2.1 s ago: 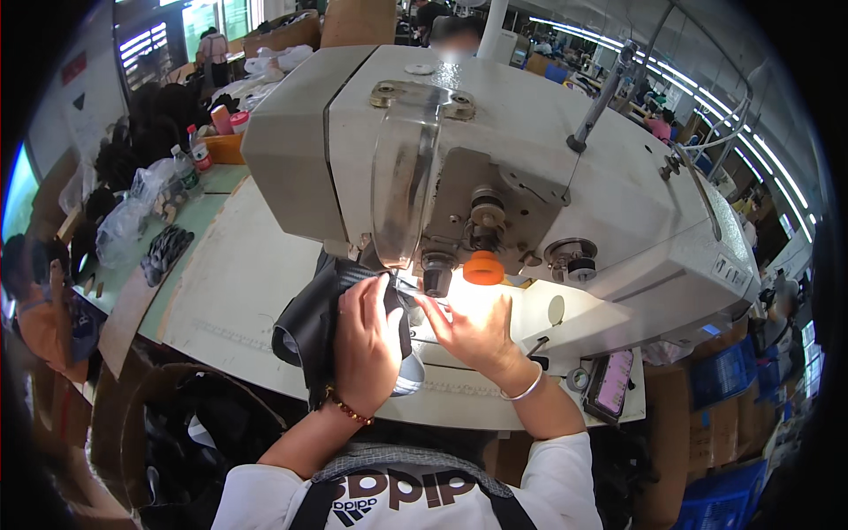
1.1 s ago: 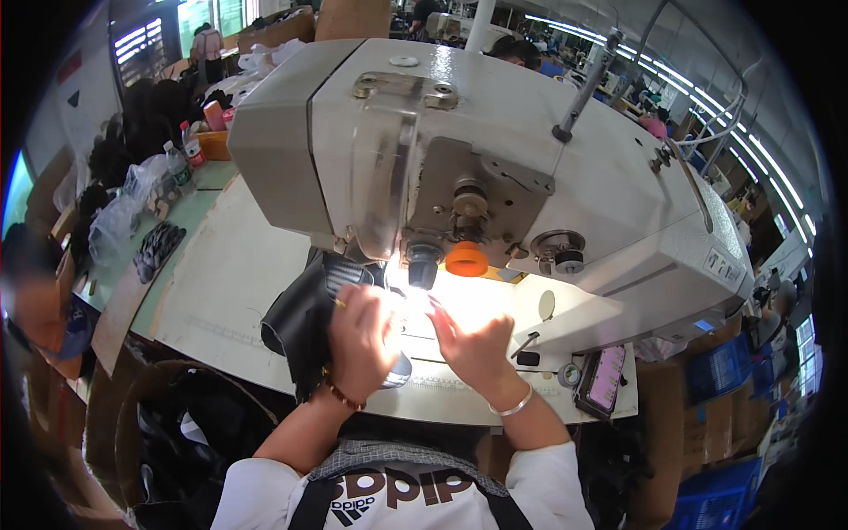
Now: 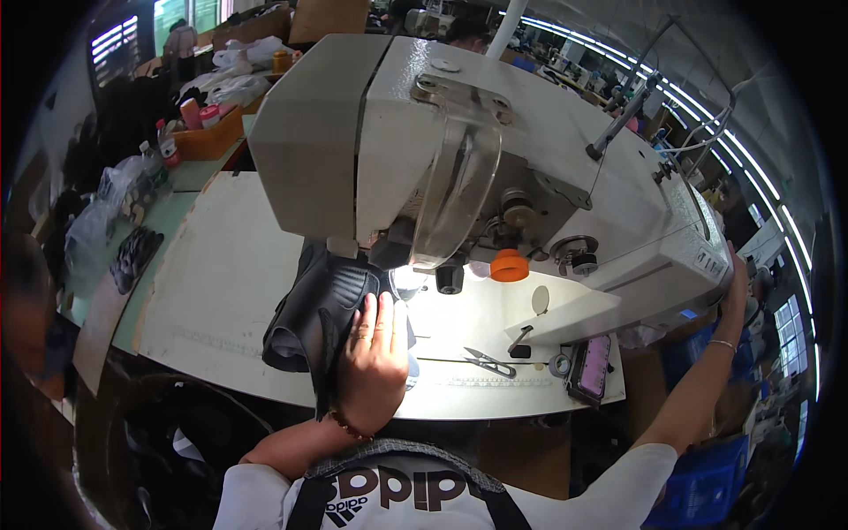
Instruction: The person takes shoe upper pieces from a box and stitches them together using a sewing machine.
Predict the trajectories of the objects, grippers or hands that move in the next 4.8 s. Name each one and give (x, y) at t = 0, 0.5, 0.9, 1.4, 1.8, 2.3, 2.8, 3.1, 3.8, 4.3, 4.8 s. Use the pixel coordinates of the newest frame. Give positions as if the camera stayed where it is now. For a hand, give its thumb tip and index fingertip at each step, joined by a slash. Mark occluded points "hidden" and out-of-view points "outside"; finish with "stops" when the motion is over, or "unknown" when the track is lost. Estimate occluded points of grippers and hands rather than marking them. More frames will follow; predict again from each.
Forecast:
black shoe upper: (322, 311) (322, 314) (324, 310) (326, 309) (321, 314) (322, 317) (337, 323) (336, 323) (344, 332) stops
left hand: (391, 341)/(393, 307) (392, 343)/(393, 309) (392, 341)/(392, 309) (389, 341)/(388, 306) (386, 340)/(392, 306) (392, 342)/(389, 307) (339, 444)/(334, 421) (328, 393)/(306, 337) (326, 392)/(326, 355) stops
right hand: (733, 245)/(722, 249) (737, 274)/(731, 266) (655, 299)/(662, 288) (592, 219)/(598, 201) (617, 213)/(624, 218) (516, 323)/(527, 320) (386, 301)/(392, 322) (388, 307)/(397, 324) (391, 308)/(390, 308) (391, 322)/(386, 304) (394, 329)/(389, 316)

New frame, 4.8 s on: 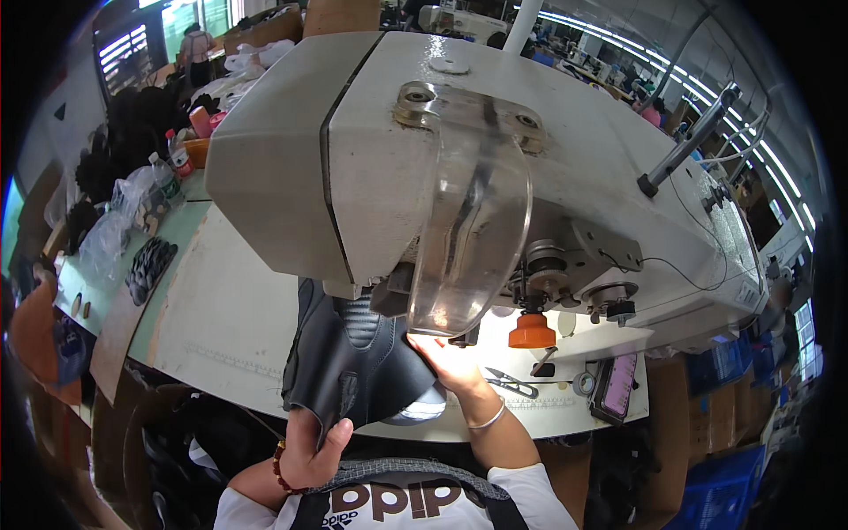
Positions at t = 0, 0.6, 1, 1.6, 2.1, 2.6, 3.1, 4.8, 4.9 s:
black shoe upper: (358, 360) (356, 362) (347, 355) (350, 362) (342, 356) (352, 365) (340, 358) (311, 335) (312, 335)
left hand: (340, 425)/(338, 378) (336, 425)/(330, 371) (317, 412)/(317, 366) (325, 419)/(321, 374) (298, 397)/(300, 345) (328, 424)/(326, 372) (296, 402)/(299, 343) (256, 313)/(278, 280) (255, 307)/(280, 279)
right hand: (412, 347)/(407, 333) (409, 346)/(402, 340) (405, 349)/(397, 342) (409, 349)/(404, 342) (405, 346)/(401, 330) (427, 347)/(418, 333) (426, 347)/(415, 346) (405, 366)/(406, 330) (402, 365)/(404, 329)

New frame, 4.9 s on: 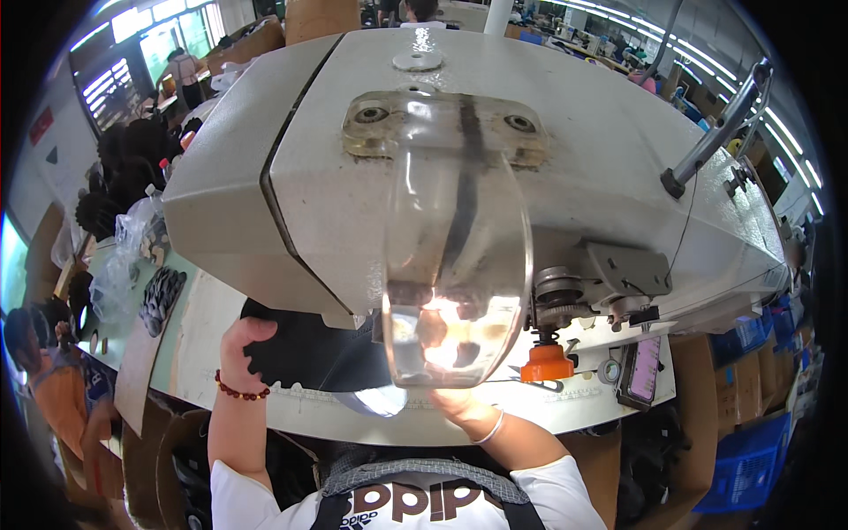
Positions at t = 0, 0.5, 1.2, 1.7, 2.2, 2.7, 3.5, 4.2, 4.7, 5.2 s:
black shoe upper: (325, 354) (321, 340) (336, 325) (336, 323) (301, 311) (280, 358) (274, 348) (316, 336) stops
left hand: (265, 333)/(286, 302) (261, 311)/(274, 295) (280, 246)/(300, 218) (272, 253)/(299, 212) (259, 294)/(264, 293) (225, 428)/(224, 411) (201, 405)/(206, 383) (232, 357)/(237, 333) (232, 358)/(242, 336) (233, 352)/(244, 330)
right hand: (421, 374)/(419, 336) (405, 360)/(400, 335) (388, 344)/(382, 346) (388, 339)/(383, 348) (380, 345)/(383, 353) (378, 361)/(375, 333) (357, 354)/(353, 337) (404, 341)/(396, 332) (408, 347)/(401, 349) (409, 348)/(404, 342)

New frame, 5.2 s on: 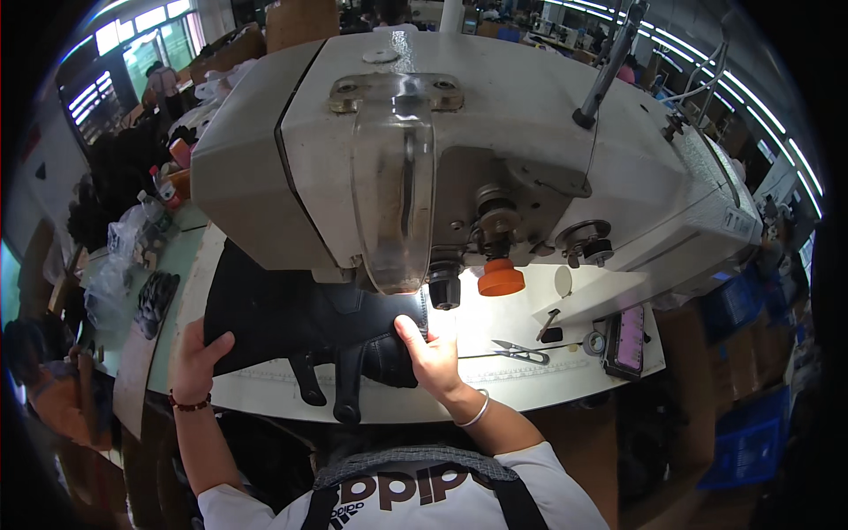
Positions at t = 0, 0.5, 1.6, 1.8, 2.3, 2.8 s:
black shoe upper: (313, 318) (314, 314) (297, 306) stops
left hand: (230, 336)/(239, 316) (235, 330)/(243, 310) (425, 366)/(410, 318) (423, 362)/(409, 315) (421, 343)/(408, 305) (420, 357)/(406, 312)
right hand: (396, 324)/(391, 319) (399, 319)/(392, 312) (380, 400)/(377, 384) (379, 398)/(374, 380) (379, 385)/(374, 358) (377, 394)/(372, 370)

